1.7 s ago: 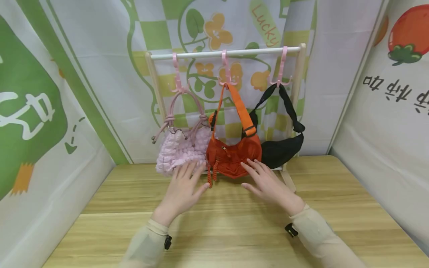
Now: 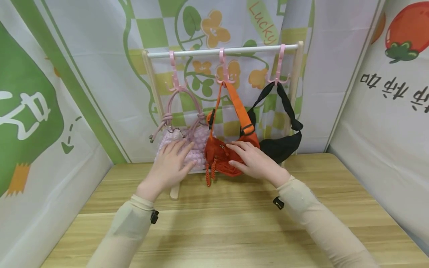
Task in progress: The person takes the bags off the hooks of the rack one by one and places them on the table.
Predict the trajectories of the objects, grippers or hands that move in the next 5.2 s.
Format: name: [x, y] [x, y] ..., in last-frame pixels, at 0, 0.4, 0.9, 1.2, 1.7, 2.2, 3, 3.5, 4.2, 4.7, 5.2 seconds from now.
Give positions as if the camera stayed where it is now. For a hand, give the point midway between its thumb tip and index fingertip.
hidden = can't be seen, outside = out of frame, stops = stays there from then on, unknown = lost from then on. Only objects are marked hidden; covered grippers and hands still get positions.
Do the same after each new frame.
right hand: [222, 153] [219, 149] [216, 143] [213, 139] [210, 133] [206, 127] [201, 115] [197, 110] [190, 105] [190, 101] [188, 99]

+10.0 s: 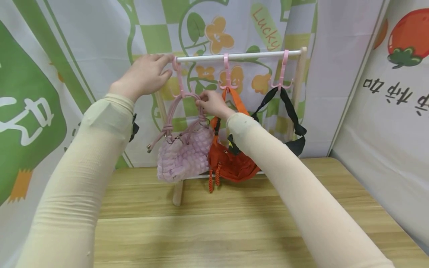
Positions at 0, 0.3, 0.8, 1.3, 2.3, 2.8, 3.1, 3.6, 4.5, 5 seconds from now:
pink quilted handbag: [184, 154] [184, 154] [185, 154] [185, 150] [185, 145] [185, 144] [185, 146] [186, 151] [186, 162] [186, 167]
right hand: [191, 102] [191, 102] [192, 101] [194, 96] [195, 89] [195, 88] [196, 89] [193, 91] [186, 99] [183, 102]

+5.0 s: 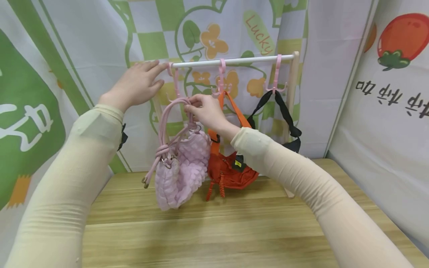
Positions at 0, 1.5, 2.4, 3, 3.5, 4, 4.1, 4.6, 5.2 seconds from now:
pink quilted handbag: [183, 170] [180, 179] [174, 186] [169, 190] [162, 195] [177, 190] [180, 187] [188, 190] [196, 190]
left hand: [162, 73] [138, 107] [127, 130] [116, 137] [114, 143] [131, 151] [135, 151] [151, 153] [162, 157]
right hand: [180, 106] [171, 118] [164, 124] [158, 126] [154, 127] [161, 129] [164, 128] [175, 129] [185, 129]

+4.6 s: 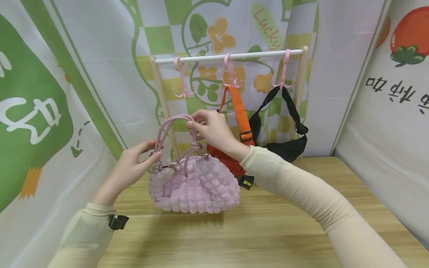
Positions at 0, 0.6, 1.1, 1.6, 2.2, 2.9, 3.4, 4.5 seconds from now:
pink quilted handbag: [194, 185] [201, 185] [204, 187] [203, 188] [201, 189] [199, 186] [200, 186] [207, 185]
left hand: [157, 148] [168, 152] [171, 153] [173, 152] [173, 146] [169, 141] [169, 139] [172, 140]
right hand: [181, 124] [191, 124] [198, 126] [200, 127] [203, 128] [204, 129] [206, 129] [213, 138]

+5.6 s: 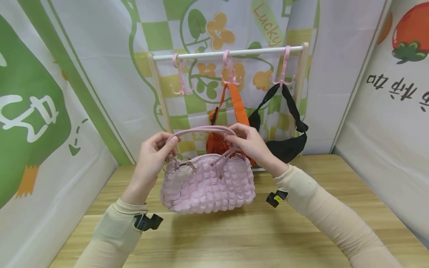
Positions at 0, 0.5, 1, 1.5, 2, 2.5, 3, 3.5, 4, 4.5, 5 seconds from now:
left hand: [173, 140] [172, 138] [170, 139] [170, 140] [171, 147] [168, 149] [161, 144] [162, 145] [163, 148] [162, 152] [162, 158]
right hand: [219, 135] [222, 141] [224, 148] [226, 150] [229, 146] [233, 145] [234, 144] [236, 142] [238, 140] [238, 142] [239, 145]

